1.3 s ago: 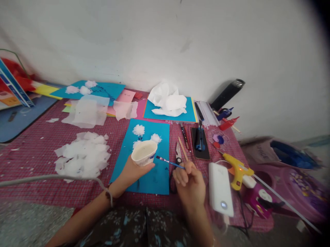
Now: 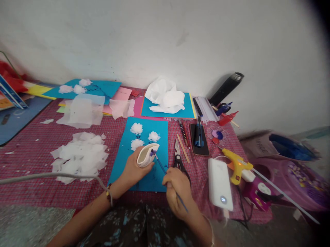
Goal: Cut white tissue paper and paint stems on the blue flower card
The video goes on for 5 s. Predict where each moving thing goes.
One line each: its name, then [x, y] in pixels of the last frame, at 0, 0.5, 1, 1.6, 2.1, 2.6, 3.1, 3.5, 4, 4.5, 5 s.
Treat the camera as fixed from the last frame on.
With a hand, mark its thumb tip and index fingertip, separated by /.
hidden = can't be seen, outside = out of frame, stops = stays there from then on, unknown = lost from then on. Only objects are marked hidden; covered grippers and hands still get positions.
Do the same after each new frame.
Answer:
white paper cup: [147, 156] [147, 153] [146, 156] [145, 154] [145, 152] [146, 154] [145, 152] [153, 159] [149, 156] [148, 156] [146, 154]
blue paintbrush: [170, 181] [182, 169] [177, 169] [178, 172] [178, 174] [178, 168] [188, 170] [195, 167] [184, 164] [182, 166] [182, 171]
left hand: [162, 160]/[160, 148] [165, 164]/[161, 145] [165, 167]/[164, 157] [165, 163]/[163, 153] [165, 161]/[163, 148] [164, 162]/[162, 150] [166, 163]/[162, 147] [168, 170]/[165, 151] [169, 167]/[167, 153] [168, 167]/[167, 150] [166, 164]/[164, 148]
right hand: [182, 181]/[174, 187] [199, 172]/[196, 174] [194, 172]/[192, 175] [192, 172]/[187, 178] [191, 176]/[188, 179] [191, 165]/[188, 169] [202, 171]/[201, 172] [211, 168]/[208, 167] [204, 162]/[201, 163] [195, 165]/[191, 165] [192, 170]/[187, 169]

